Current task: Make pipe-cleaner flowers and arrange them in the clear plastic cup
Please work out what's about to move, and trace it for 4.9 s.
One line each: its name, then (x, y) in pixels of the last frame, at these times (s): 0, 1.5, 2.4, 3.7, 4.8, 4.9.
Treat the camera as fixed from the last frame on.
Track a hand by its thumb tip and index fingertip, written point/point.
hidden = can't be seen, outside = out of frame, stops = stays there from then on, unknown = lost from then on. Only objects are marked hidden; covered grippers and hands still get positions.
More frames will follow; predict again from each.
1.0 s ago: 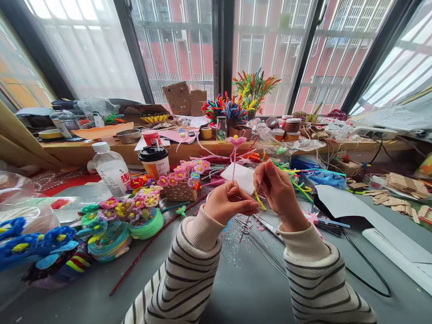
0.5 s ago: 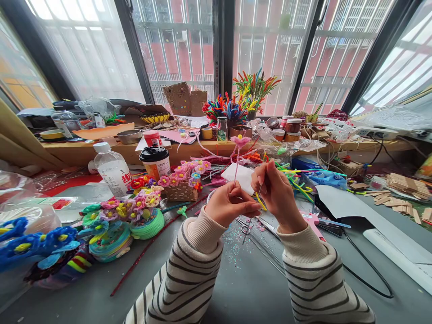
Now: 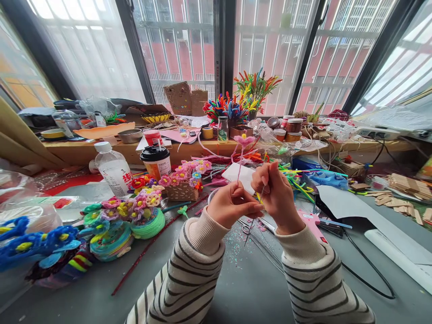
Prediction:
left hand: (267, 209)/(237, 197) (267, 210)/(236, 198) (260, 202)/(234, 196) (254, 202)/(232, 197) stops
right hand: (280, 161)/(266, 185) (274, 160)/(266, 184) (264, 162)/(256, 181) (260, 164)/(257, 181) (264, 162)/(254, 171) (261, 165)/(256, 172)

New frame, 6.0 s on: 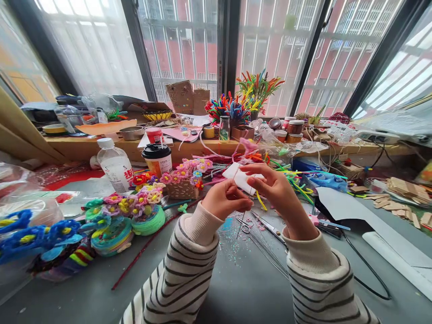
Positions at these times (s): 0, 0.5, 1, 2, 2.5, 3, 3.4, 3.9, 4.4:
pink pipe-cleaner flower with thin stem: (248, 147) (274, 156) (304, 158) (306, 161) (303, 170) (300, 170) (302, 168) (298, 165) (291, 174)
left hand: (255, 203)/(235, 195) (259, 212)/(244, 201) (256, 192)/(251, 184) (250, 184)/(249, 173) (248, 176)/(247, 173) (243, 174)/(237, 174) (238, 170)/(237, 177) (235, 168)/(238, 180) (233, 169)/(234, 180)
right hand: (248, 178)/(243, 171) (251, 181)/(250, 184) (270, 162)/(272, 162) (262, 165)/(269, 163) (257, 167)/(264, 167) (253, 170)/(259, 169) (251, 171)/(259, 169) (250, 172)/(258, 170) (246, 173)/(248, 171)

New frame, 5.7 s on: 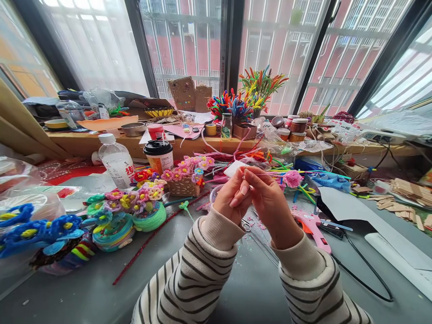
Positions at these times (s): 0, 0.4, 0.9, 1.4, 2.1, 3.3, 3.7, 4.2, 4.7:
pink pipe-cleaner flower with thin stem: (291, 178) (291, 176) (293, 178) (295, 180) (303, 182) (309, 181) (307, 181) (302, 181) (305, 180)
left hand: (237, 171)/(243, 189) (243, 173)/(246, 182) (247, 179)/(246, 172) (245, 181)/(249, 177) (246, 182)/(249, 176) (244, 183)/(248, 177) (243, 184)/(247, 178) (246, 178)/(246, 182) (247, 176)/(242, 187)
right hand: (246, 174)/(243, 170) (249, 173)/(249, 172) (251, 170)/(254, 170) (249, 172)/(250, 170) (250, 173)/(252, 173) (249, 173)/(250, 175) (249, 174)/(251, 174) (250, 172)/(252, 172) (249, 175)/(250, 177)

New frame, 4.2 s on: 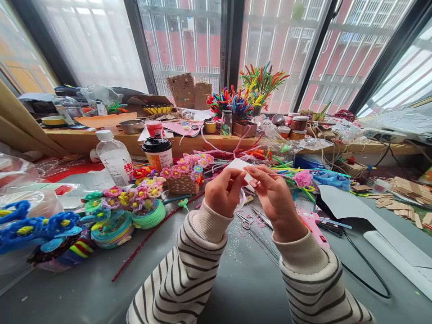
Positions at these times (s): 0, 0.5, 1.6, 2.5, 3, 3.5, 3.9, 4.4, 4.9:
pink pipe-cleaner flower with thin stem: (302, 178) (305, 177) (308, 181) (302, 169) (292, 169) (275, 152) (319, 162) (314, 182) (301, 184)
left hand: (245, 176)/(245, 179) (246, 174)/(242, 185) (245, 177)/(245, 173) (251, 179)/(252, 186) (255, 193)/(254, 203) (264, 201)/(265, 209) (254, 191)/(251, 185) (247, 177)/(246, 174) (242, 175)/(243, 172)
right hand: (249, 170)/(252, 170) (248, 172)/(249, 174) (248, 169)/(248, 168) (255, 172)/(254, 172) (263, 180)/(259, 184) (269, 186)/(269, 192) (272, 159)/(270, 160) (253, 168)/(249, 170) (251, 169)/(248, 170)

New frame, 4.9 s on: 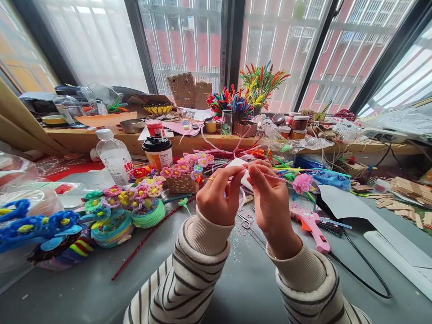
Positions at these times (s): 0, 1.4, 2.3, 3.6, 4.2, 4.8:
pink pipe-cleaner flower with thin stem: (301, 184) (279, 164) (303, 166) (287, 160) (270, 158) (257, 164)
left hand: (242, 174)/(243, 172) (242, 188)/(241, 196) (233, 171)/(233, 173) (235, 174)/(234, 177) (240, 179)/(237, 183) (234, 188)/(234, 193)
right hand: (251, 168)/(248, 169) (239, 183)/(241, 184) (249, 173)/(250, 173) (245, 177)/(245, 176) (248, 172)/(249, 173) (240, 181)/(239, 181)

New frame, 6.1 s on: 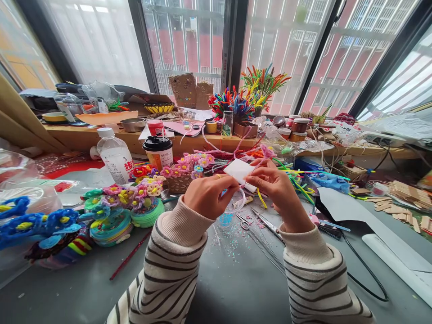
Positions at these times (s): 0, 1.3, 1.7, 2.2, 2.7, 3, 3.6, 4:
pink pipe-cleaner flower with thin stem: (267, 153) (273, 181) (260, 154) (251, 160) (293, 180) (278, 165) (257, 156) (248, 165)
left hand: (236, 188)/(236, 191) (238, 173)/(239, 175) (245, 186)/(245, 188) (238, 185)/(237, 187) (242, 177)/(242, 180) (244, 177)/(243, 178) (243, 192)/(244, 193) (237, 191)/(236, 194)
right hand: (246, 180)/(247, 180) (250, 170)/(250, 172) (253, 174)/(254, 176) (246, 181)/(247, 181) (256, 175)/(256, 176) (259, 168)/(254, 173) (252, 177)/(255, 181) (245, 184)/(246, 185)

